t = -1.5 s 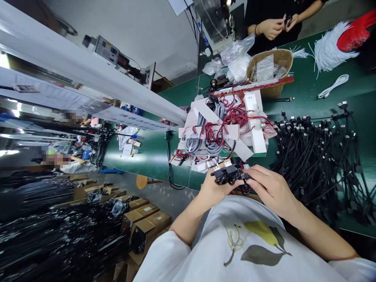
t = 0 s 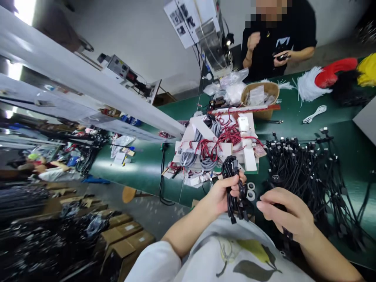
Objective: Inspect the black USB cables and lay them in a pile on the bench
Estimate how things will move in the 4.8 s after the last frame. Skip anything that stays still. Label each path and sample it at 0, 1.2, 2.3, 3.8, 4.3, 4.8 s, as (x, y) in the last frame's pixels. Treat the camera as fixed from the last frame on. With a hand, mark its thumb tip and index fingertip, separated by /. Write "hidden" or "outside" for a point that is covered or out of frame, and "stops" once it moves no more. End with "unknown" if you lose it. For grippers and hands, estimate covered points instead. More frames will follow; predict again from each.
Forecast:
bunch of coiled black USB cables: (234, 186) (228, 204) (238, 211) hidden hidden outside
coiled black cable: (281, 213) (259, 204) hidden hidden hidden hidden
left hand: (237, 180)/(238, 179) (243, 212)/(243, 208) (238, 213)/(242, 205) unknown
right hand: (261, 208)/(252, 207) (249, 197)/(243, 199) (250, 219)/(238, 211) unknown

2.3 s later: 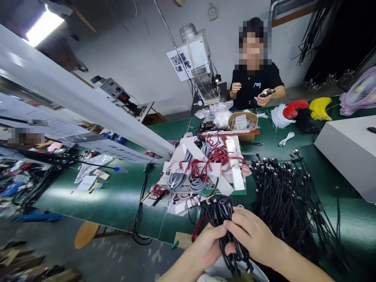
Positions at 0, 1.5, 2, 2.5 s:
bunch of coiled black USB cables: (228, 227) hidden hidden outside

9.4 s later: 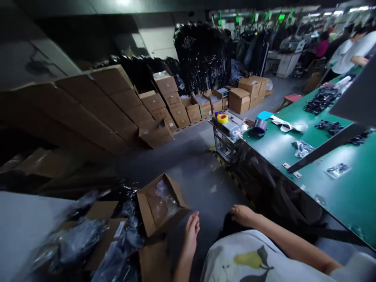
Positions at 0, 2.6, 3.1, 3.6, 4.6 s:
left hand: (201, 217)/(199, 215) (242, 74)/(242, 75) (261, 71)/(261, 72) (293, 68)/(294, 69) (298, 79)/(298, 81)

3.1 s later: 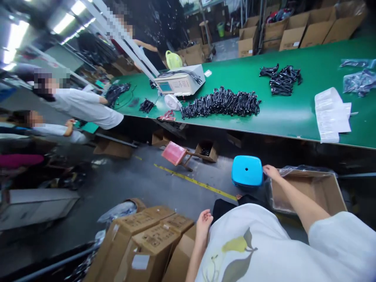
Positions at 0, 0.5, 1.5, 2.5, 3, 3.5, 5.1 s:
strip of white printed labels: (331, 114) (331, 114) (331, 114) (323, 117) (285, 110) (258, 121) (278, 103)
left hand: (216, 217)/(212, 212) (210, 111)/(210, 111) (243, 96)/(244, 97) unknown
right hand: (261, 155)/(263, 153) (264, 114)/(265, 115) (265, 113)/(268, 114) (315, 110)/(323, 110) (289, 112)/(288, 109) (258, 126)/(256, 123) (279, 124)/(277, 123)

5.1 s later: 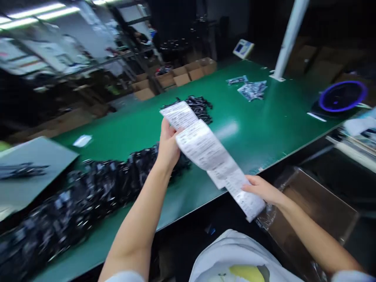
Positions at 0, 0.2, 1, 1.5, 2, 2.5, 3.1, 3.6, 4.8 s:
strip of white printed labels: (209, 153) (218, 146) (259, 122) (278, 111) (237, 108) stops
looped black USB cable: hidden hidden hidden hidden (177, 176) (180, 232) (189, 216) (193, 189) (195, 188)
left hand: (185, 130)/(175, 115) (179, 123)/(168, 108) (160, 162)/(152, 153) (161, 164)/(156, 159) (172, 188)/(183, 183) (165, 240)/(169, 225) (178, 208)/(180, 199) (187, 216)/(192, 209) (194, 219)/(201, 216)
right hand: (239, 188)/(233, 184) (245, 181)/(240, 177) unknown

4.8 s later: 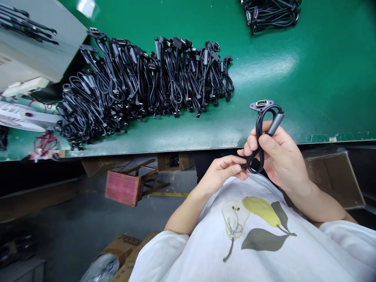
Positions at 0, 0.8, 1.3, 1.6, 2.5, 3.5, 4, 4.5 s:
looped black USB cable: (263, 136) (272, 123) (277, 147) (271, 145) (251, 177) (259, 170) (279, 130) (288, 128)
looped black USB cable: hidden (214, 62) (249, 139) (243, 153) (239, 148) (239, 154) (263, 130) (271, 127)
left hand: (243, 168)/(246, 165) (218, 69)/(213, 60) (251, 130)/(242, 126) (230, 137)/(225, 136) (223, 141)/(228, 136) (222, 142)/(233, 140) (254, 171)/(251, 162) (256, 166)/(251, 157)
right hand: (260, 135)/(258, 134) (257, 120)/(255, 122) (256, 146)/(244, 143) (249, 150)/(236, 154) (247, 161)/(242, 150) (242, 168)/(239, 162) (256, 133)/(256, 136) (274, 127)/(260, 126)

